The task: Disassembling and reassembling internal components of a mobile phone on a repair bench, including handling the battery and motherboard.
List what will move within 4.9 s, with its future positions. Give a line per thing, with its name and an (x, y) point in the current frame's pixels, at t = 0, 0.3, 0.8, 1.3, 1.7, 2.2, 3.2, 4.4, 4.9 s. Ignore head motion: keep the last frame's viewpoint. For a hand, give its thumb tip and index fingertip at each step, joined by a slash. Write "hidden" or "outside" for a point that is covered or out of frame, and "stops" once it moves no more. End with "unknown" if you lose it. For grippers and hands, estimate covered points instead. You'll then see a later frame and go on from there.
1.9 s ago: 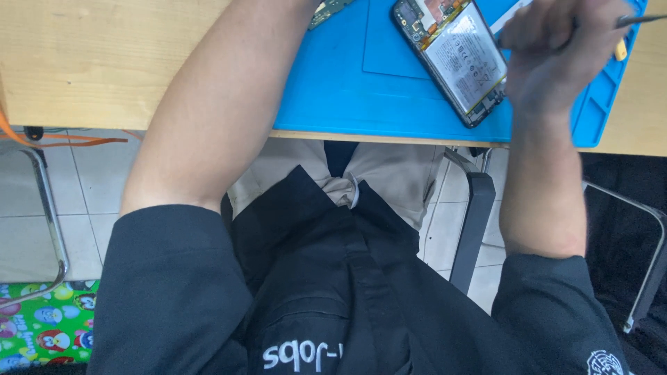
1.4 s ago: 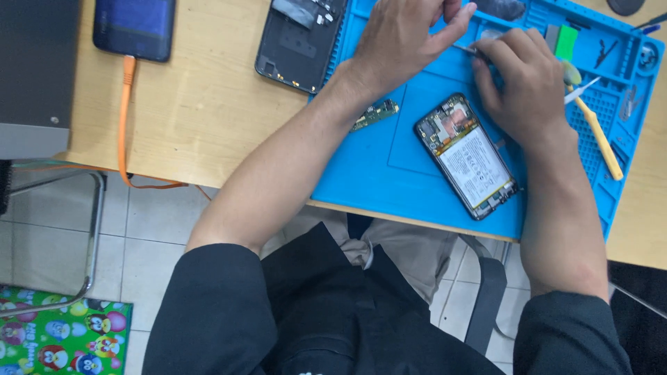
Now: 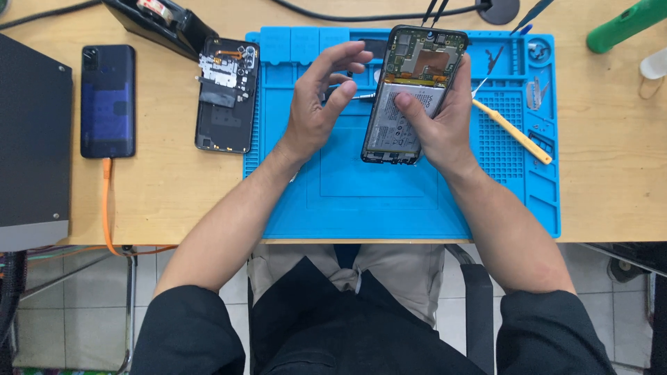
opened phone with exposed battery: (411, 96) (404, 110) (408, 117) (410, 121) (409, 124) (409, 128) (412, 131) hidden (414, 100)
left hand: (352, 84)/(362, 47) (374, 114)/(386, 91) (376, 119)/(384, 99) (375, 118)/(385, 104) (374, 118)/(384, 106) (373, 117)/(383, 105) (376, 121)/(384, 110) (352, 81)/(365, 69) (349, 83)/(347, 76)
right hand: (401, 95)/(430, 56) (384, 124)/(421, 77) (387, 136)/(438, 87) (385, 139)/(435, 97) (384, 140)/(427, 107) (421, 151)/(433, 109) (409, 134)/(424, 120) unknown

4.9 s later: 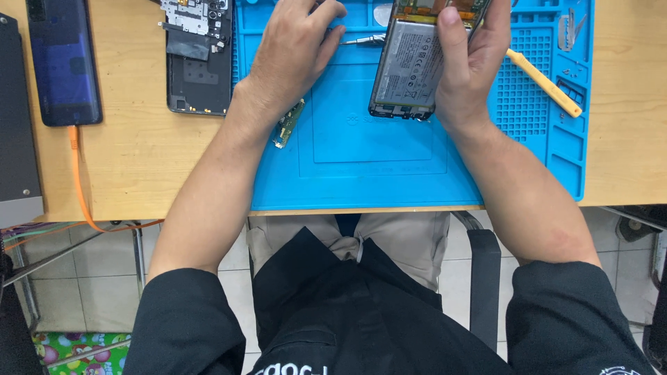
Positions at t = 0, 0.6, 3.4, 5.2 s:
opened phone with exposed battery: (419, 44) (404, 53) (380, 138) (380, 138)
left hand: (341, 24)/(337, 16) (344, 14)/(338, 11) (280, 9)/(266, 16) (390, 131)/(400, 108)
right hand: (452, 19)/outside (421, 33)/outside (571, 207)/(587, 198) (476, 217)/(471, 190)

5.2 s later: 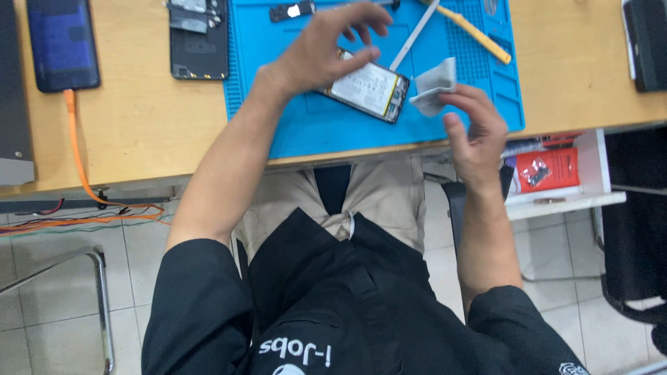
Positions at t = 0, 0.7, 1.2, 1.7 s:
long metal tweezers: (415, 35) (415, 35) outside hidden
white cleaning cloth: (435, 87) (338, 27) (321, 55) (305, 80)
left hand: (376, 47)/(383, 24) (340, 19)/(334, 15) unknown
right hand: (452, 112)/(444, 98) (443, 40)/(417, 17) outside unknown

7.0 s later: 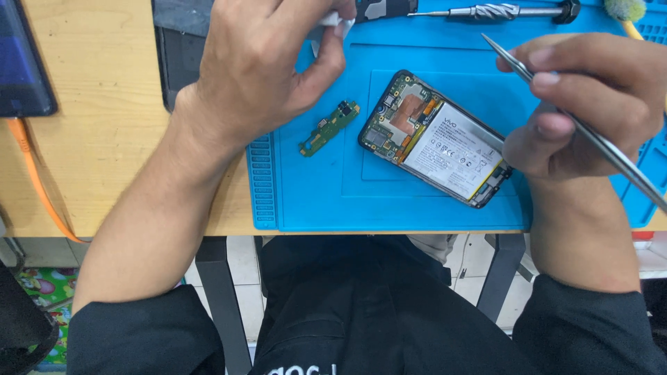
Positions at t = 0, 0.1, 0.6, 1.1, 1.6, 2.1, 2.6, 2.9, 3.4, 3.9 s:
long metal tweezers: (584, 127) (584, 146) (491, 163) (518, 187) (487, 170) (493, 139) (485, 123) (487, 133) (473, 145) (481, 138)
white cleaning cloth: (331, 25) (348, 45) (372, 121) (387, 116) (381, 129) (363, 126) (357, 128) stops
left hand: (334, 18)/(343, 19) (338, 27)/(348, 31) (368, 91)/(367, 93) (370, 107)/(374, 111) (373, 115)/(363, 109) (375, 66)/(365, 57) (368, 55)/(365, 49) (372, 60)/(341, 68) (373, 59)/(361, 53) (373, 58)/(362, 53)
right hand: (551, 126)/(546, 88) (553, 143)/(542, 102) (417, 135)/(414, 126) (441, 160)/(434, 135) (417, 140)/(414, 124) (408, 125)/(404, 114) (399, 119)/(406, 114) (399, 127)/(406, 116) (394, 130)/(401, 117) (400, 125)/(404, 110)

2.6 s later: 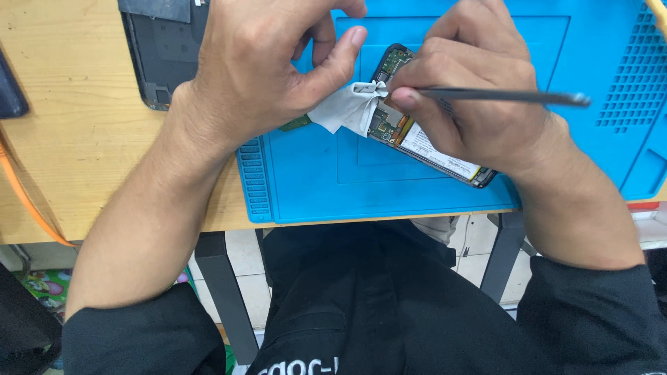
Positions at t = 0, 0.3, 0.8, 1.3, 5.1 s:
long metal tweezers: (488, 95) (490, 105) (475, 119) (484, 111) hidden
left hand: (356, 26)/(352, 19) (361, 32)/(328, 43) (362, 31)/(348, 24) (361, 30)/(349, 24) unknown
right hand: (394, 96)/(401, 90) (394, 105)/(401, 92) (388, 109)/(395, 94) (395, 102)/(399, 86) unknown

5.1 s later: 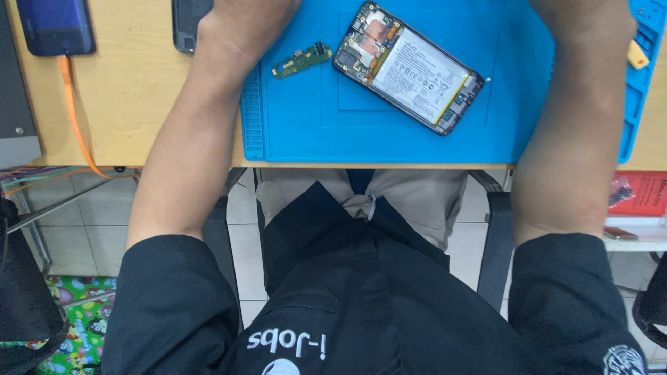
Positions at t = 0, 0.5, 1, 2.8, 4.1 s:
opened phone with exposed battery: (409, 69) (409, 69) (390, 67) outside outside

